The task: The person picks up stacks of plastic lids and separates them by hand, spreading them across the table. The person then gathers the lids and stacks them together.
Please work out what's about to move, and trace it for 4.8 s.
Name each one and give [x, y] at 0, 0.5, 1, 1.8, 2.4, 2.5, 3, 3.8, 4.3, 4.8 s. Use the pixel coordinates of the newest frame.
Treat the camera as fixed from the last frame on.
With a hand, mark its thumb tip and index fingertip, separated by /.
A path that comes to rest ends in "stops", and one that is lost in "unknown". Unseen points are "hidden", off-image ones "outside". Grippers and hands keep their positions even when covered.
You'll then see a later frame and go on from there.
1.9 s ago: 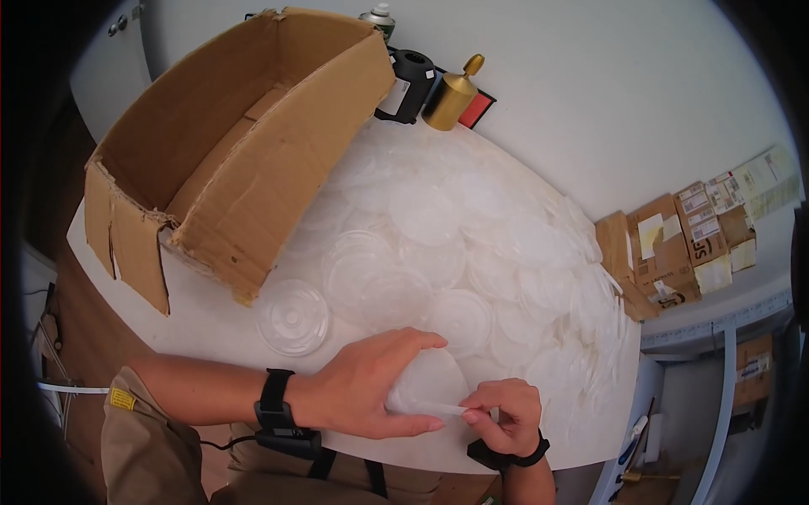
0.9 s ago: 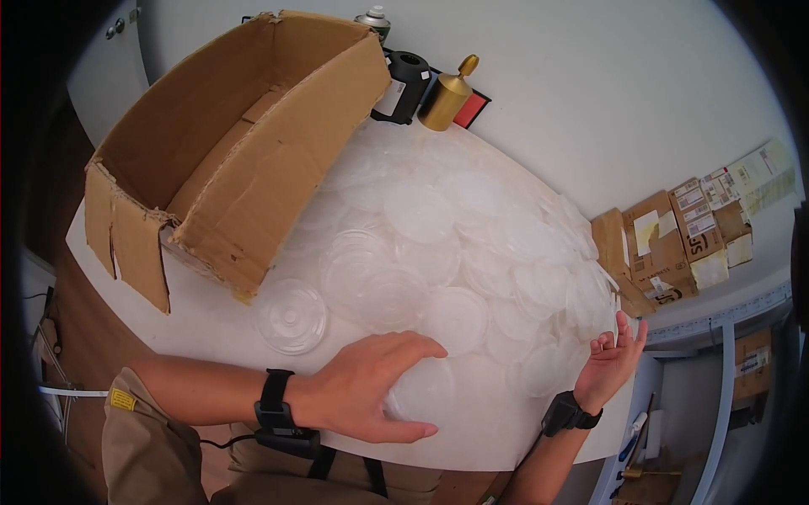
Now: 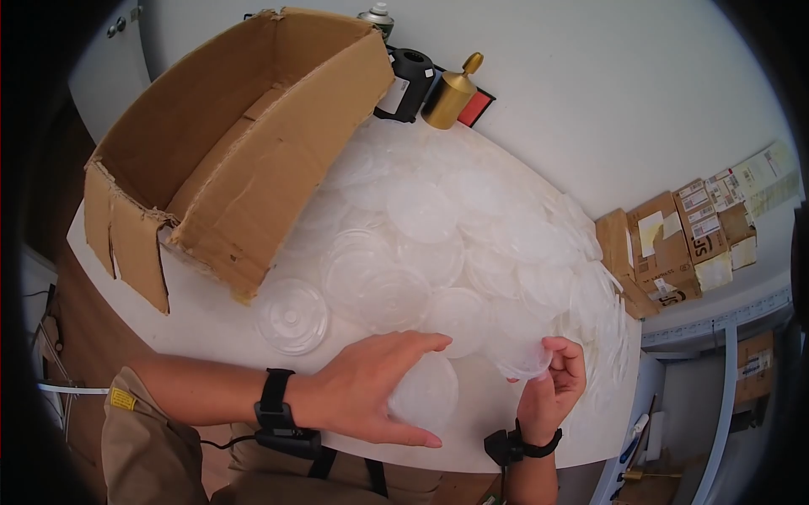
clear plastic lid: [520, 353] [644, 291] hidden hidden hidden hidden hidden hidden hidden hidden
clear plastic lid: hidden hidden hidden hidden [426, 391] [426, 391] [454, 373] [466, 358] [641, 297] hidden
left hand: [433, 433]/[446, 343] [429, 433]/[444, 355] [429, 431]/[442, 353] [432, 409]/[434, 351] [428, 434]/[445, 341] [427, 433]/[445, 339] [428, 425]/[445, 337] [433, 424]/[445, 315] [431, 429]/[444, 353] [430, 430]/[434, 361]
right hand: [534, 368]/[546, 340] [635, 347]/[642, 314] [587, 347]/[592, 316] [432, 429]/[438, 422] [451, 420]/[452, 418] [454, 416]/[455, 414] [484, 393]/[480, 388] [504, 375]/[503, 365] [624, 334]/[647, 315] [451, 422]/[460, 394]

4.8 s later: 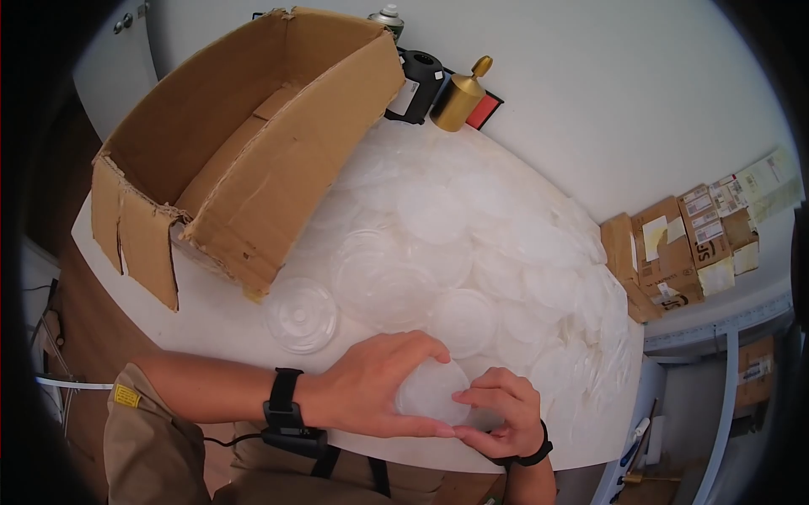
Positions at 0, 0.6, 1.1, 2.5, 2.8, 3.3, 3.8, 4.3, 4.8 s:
clear plastic lid: [436, 391] [522, 355] [640, 307] hidden hidden hidden hidden hidden hidden
clear plastic lid: hidden hidden hidden hidden [447, 382] [446, 383] [513, 362] hidden hidden
left hand: [437, 429]/[443, 361] [441, 427]/[451, 347] [432, 441]/[460, 356] [432, 421]/[451, 333] [431, 420]/[452, 330] [437, 415]/[450, 337] [437, 414]/[452, 338] [428, 422]/[441, 366] unknown
right hand: [458, 421]/[468, 393] [533, 369]/[544, 344] [639, 341]/[654, 327] [468, 382]/[473, 359] [448, 417]/[455, 410] [452, 411]/[459, 410] [530, 370]/[529, 362] [564, 336]/[589, 303] [517, 355]/[524, 349]

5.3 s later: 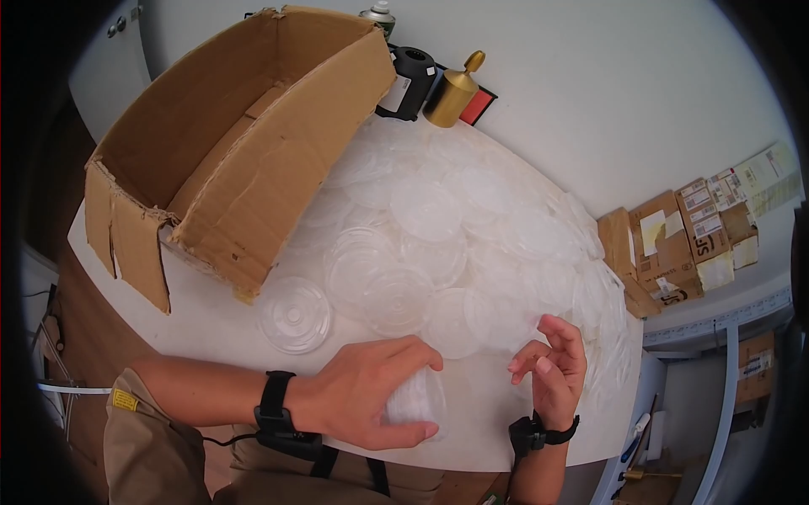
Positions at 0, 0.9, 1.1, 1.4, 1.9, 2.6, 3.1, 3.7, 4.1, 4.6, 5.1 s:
clear plastic lid: hidden hidden [441, 395] [437, 396] [440, 394] [430, 402] [432, 403] [435, 405] [435, 406] [426, 403] [426, 402]
left hand: [429, 425]/[434, 368] [432, 418]/[435, 358] [431, 419]/[436, 358] [433, 421]/[435, 359] [426, 398]/[436, 356] [414, 406]/[438, 364] [417, 410]/[441, 357] [419, 409]/[441, 357] [411, 411]/[441, 357] [408, 421]/[448, 366] [411, 419]/[448, 366]
right hand: [529, 366]/[528, 343] [455, 428]/[454, 423] [458, 425]/[458, 422] [447, 431]/[452, 424] [454, 424]/[458, 421] [436, 430]/[445, 424] [438, 426]/[447, 424] [447, 424]/[448, 422] [450, 422]/[453, 420] [419, 421]/[434, 417] [423, 420]/[430, 416]

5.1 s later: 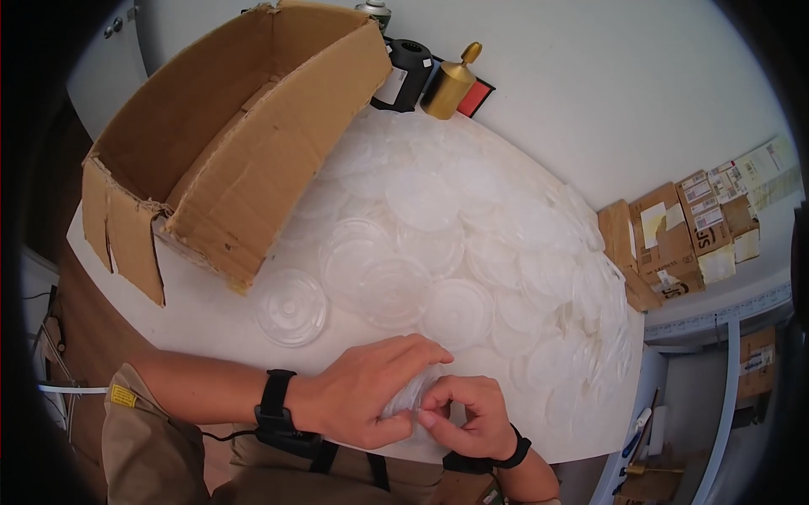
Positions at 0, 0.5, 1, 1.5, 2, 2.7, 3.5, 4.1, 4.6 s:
clear plastic lid: [423, 395] [465, 390] [442, 389] [443, 367] [459, 367] [472, 370] [503, 336] [483, 374] hidden
left hand: [408, 413]/[445, 358] [396, 405]/[445, 347] [398, 412]/[449, 371] [395, 398]/[445, 350] [400, 392]/[444, 332] [413, 397]/[447, 342] [413, 403]/[442, 353] [414, 403]/[436, 366] [420, 398]/[428, 364]
right hand: [420, 414]/[427, 410] [475, 399]/[480, 397] [444, 413]/[456, 414] [468, 367]/[480, 328] [487, 365]/[499, 326] [495, 363]/[505, 329] [520, 337]/[533, 303] [502, 379]/[490, 337] [492, 299]/[524, 249]

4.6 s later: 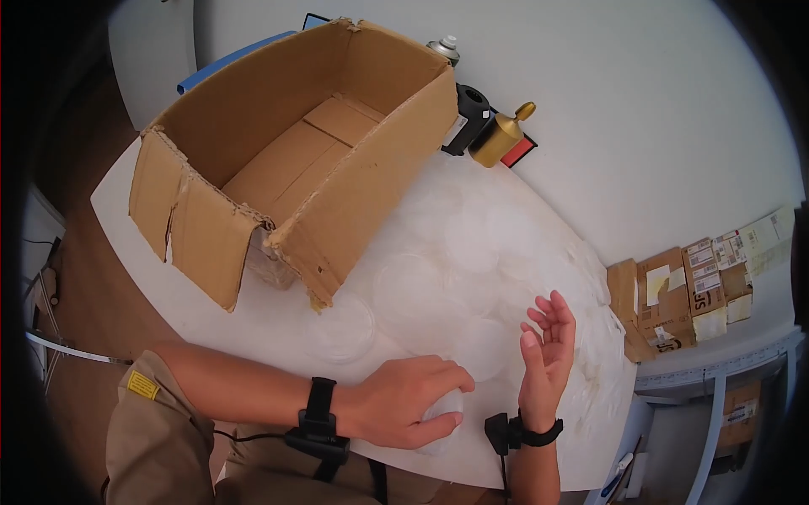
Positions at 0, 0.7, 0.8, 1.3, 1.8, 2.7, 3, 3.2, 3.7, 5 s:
stack of clear plastic lids: [439, 415] [457, 395] [456, 392] [446, 397] [444, 401] [444, 402] [444, 405] [444, 410] [444, 407] [438, 412]
left hand: [459, 416]/[467, 388] [466, 418]/[477, 353] [466, 421]/[477, 351] [459, 422]/[471, 366] [455, 426]/[473, 370] [449, 431]/[476, 367] [449, 420]/[474, 367] [446, 408]/[471, 369] [450, 405]/[473, 373] [443, 415]/[473, 380]
right hand: [525, 340]/[552, 301] [449, 434]/[472, 387] [453, 433]/[473, 388] [472, 424]/[477, 416] [473, 426]/[474, 426] [472, 426]/[473, 426] [475, 424]/[479, 424] [473, 427]/[476, 427] [471, 428]/[474, 428] [455, 422]/[461, 420]

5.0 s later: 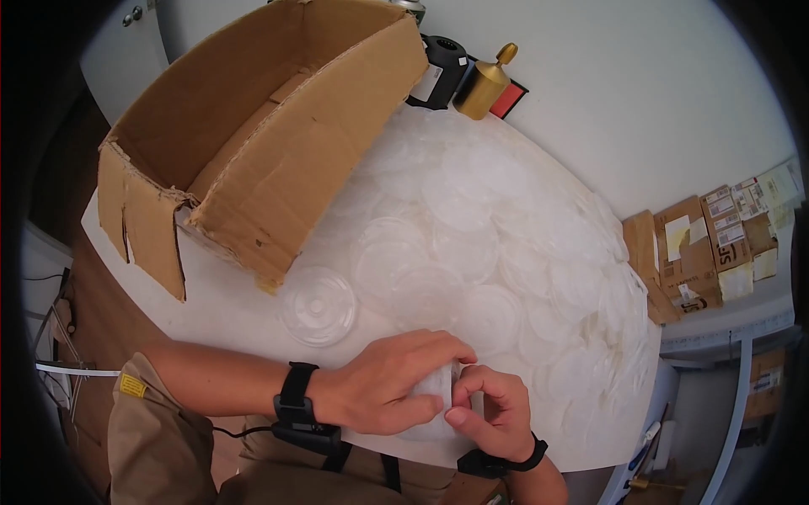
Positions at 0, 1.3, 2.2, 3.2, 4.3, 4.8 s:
clear plastic lid: [449, 389] [555, 363] hidden hidden hidden hidden
clear plastic lid: hidden hidden [516, 369] [447, 128] stops
clear plastic lid: hidden hidden hidden [472, 397] [514, 144] hidden
left hand: [433, 402]/[467, 359] [423, 398]/[467, 341] [432, 400]/[464, 352] [445, 404]/[467, 354] [438, 404]/[469, 350] [449, 406]/[470, 351]
right hand: [449, 410]/[456, 407] [586, 366]/[573, 359] [545, 372]/[545, 357] [483, 416]/[489, 406] [543, 383]/[542, 314] [465, 430]/[473, 407]

